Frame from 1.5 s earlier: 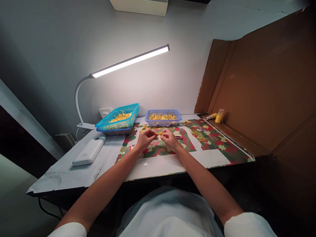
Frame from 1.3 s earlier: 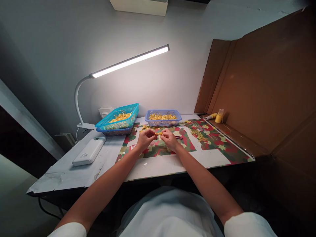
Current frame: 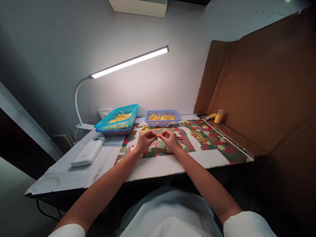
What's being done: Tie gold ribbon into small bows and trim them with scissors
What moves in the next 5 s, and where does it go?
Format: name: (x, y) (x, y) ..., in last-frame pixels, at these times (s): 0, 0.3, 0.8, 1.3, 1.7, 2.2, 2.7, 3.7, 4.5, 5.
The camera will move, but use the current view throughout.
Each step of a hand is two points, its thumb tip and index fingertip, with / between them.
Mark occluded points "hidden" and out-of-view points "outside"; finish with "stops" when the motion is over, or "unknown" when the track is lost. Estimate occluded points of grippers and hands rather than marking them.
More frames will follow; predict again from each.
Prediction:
small gold ribbon bow: (159, 136) (159, 136) (159, 137) (163, 145) (164, 153) (166, 158) (162, 157) (169, 156) stops
needle with gold thread: hidden hidden (180, 109) (176, 119) (170, 127) (163, 131) (163, 128) (162, 129) (163, 130) (162, 124)
left hand: (158, 137)/(157, 137) (158, 138)/(158, 140) (159, 140)/(157, 140) (162, 142)/(160, 141) (166, 151)/(164, 149) (170, 156)/(167, 158) (163, 160)/(162, 156) (165, 159)/(171, 158) (164, 154)/(167, 156) (166, 158)/(166, 155)
right hand: (158, 135)/(161, 137) (157, 135)/(158, 136) (183, 100)/(184, 103) (178, 114)/(179, 113) (172, 121)/(174, 121) (162, 128)/(162, 126) (164, 122)/(164, 121) (160, 126)/(161, 125) (161, 128)/(162, 126) (161, 117)/(163, 118)

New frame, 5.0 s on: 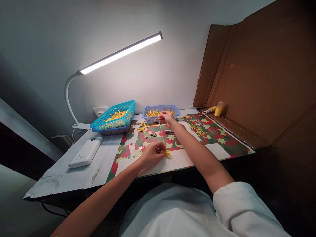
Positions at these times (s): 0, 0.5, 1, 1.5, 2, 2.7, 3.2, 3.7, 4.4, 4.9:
small gold ribbon bow: (167, 154) (165, 148) (165, 150) (166, 152) (159, 154) (159, 159) (158, 140) (156, 138) (156, 141) (156, 140)
needle with gold thread: (159, 120) (165, 97) (165, 95) (165, 117) (175, 115) hidden hidden hidden hidden hidden
left hand: (165, 154)/(165, 152) (167, 146)/(169, 147) (168, 147)/(169, 145) (169, 151)/(169, 147) (164, 160)/(163, 152) (161, 158)/(159, 160) (156, 140)/(155, 138) (156, 140)/(153, 140) (156, 141)/(156, 139) (159, 144)/(158, 142)
right hand: (159, 113)/(161, 114) (164, 96)/(166, 97) (165, 95)/(167, 94) (163, 113)/(165, 112) (175, 112)/(177, 113) (162, 160)/(163, 159) (158, 137)/(158, 140) (158, 137)/(160, 140) (157, 140)/(161, 142) (155, 141)/(164, 143)

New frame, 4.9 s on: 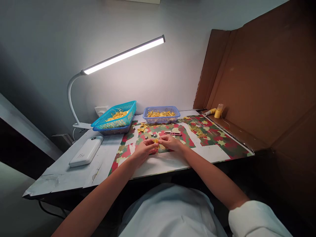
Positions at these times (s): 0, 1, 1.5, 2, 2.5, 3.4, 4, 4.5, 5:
small gold ribbon bow: (156, 141) (157, 149) (166, 153) stops
needle with gold thread: hidden (161, 142) (160, 126) (157, 127) (166, 126) (172, 126) (162, 127) (158, 127) (155, 128)
left hand: (160, 144)/(159, 143) (159, 150)/(157, 150) (169, 154)/(167, 158) (158, 143)/(159, 142) (146, 135)/(145, 135) (145, 125)/(146, 127) (151, 128)/(152, 130) (154, 125)/(152, 128) (154, 125)/(150, 127)
right hand: (156, 142)/(164, 143) (160, 141)/(171, 139) (157, 126)/(161, 128) (156, 129)/(155, 129) (167, 127)/(166, 127) (173, 128)/(172, 128) (163, 128)/(163, 130) (158, 127)/(158, 128) (155, 127)/(158, 127)

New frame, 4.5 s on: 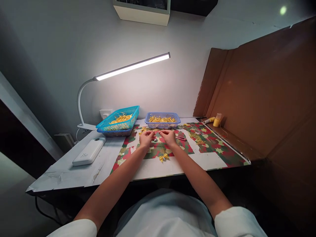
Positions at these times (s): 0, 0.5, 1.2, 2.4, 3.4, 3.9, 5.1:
needle with gold thread: (159, 132) (157, 132) (156, 133) (159, 132) (158, 134) (159, 134) (167, 145)
left hand: (156, 130)/(153, 133) (155, 130)/(152, 132) (155, 129)/(153, 131) (159, 133)/(158, 133) (157, 132)/(156, 133) (158, 132)/(157, 134) (164, 161)/(161, 159)
right hand: (159, 132)/(158, 133) (157, 132)/(159, 132) (156, 133)/(158, 133) (159, 132)/(161, 133) (158, 133)/(160, 132) (160, 133)/(159, 135) (166, 145)/(169, 147)

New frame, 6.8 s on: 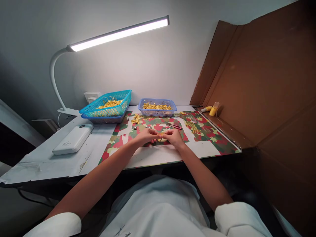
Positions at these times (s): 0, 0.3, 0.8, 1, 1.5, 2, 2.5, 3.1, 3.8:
small gold ribbon bow: (160, 138) (160, 137) (159, 137) (161, 138) (160, 138) (160, 134) (159, 131) (153, 126) (158, 125)
needle with gold thread: hidden hidden hidden hidden (160, 131) (163, 126) (172, 123) (193, 126) (165, 128)
left hand: (164, 139)/(159, 139) (162, 137)/(158, 138) (161, 138)/(156, 140) (161, 139)/(157, 140) (161, 137)/(157, 138) (160, 134)/(157, 136) (161, 132)/(157, 132) (155, 126)/(151, 128) (158, 127)/(156, 128)
right hand: (160, 135)/(162, 137) (161, 134)/(163, 136) (162, 131)/(163, 135) (160, 136)/(164, 139) (160, 132)/(159, 135) (168, 126)/(168, 132) (176, 122)/(173, 123) (191, 128)/(189, 128) (166, 126)/(167, 128)

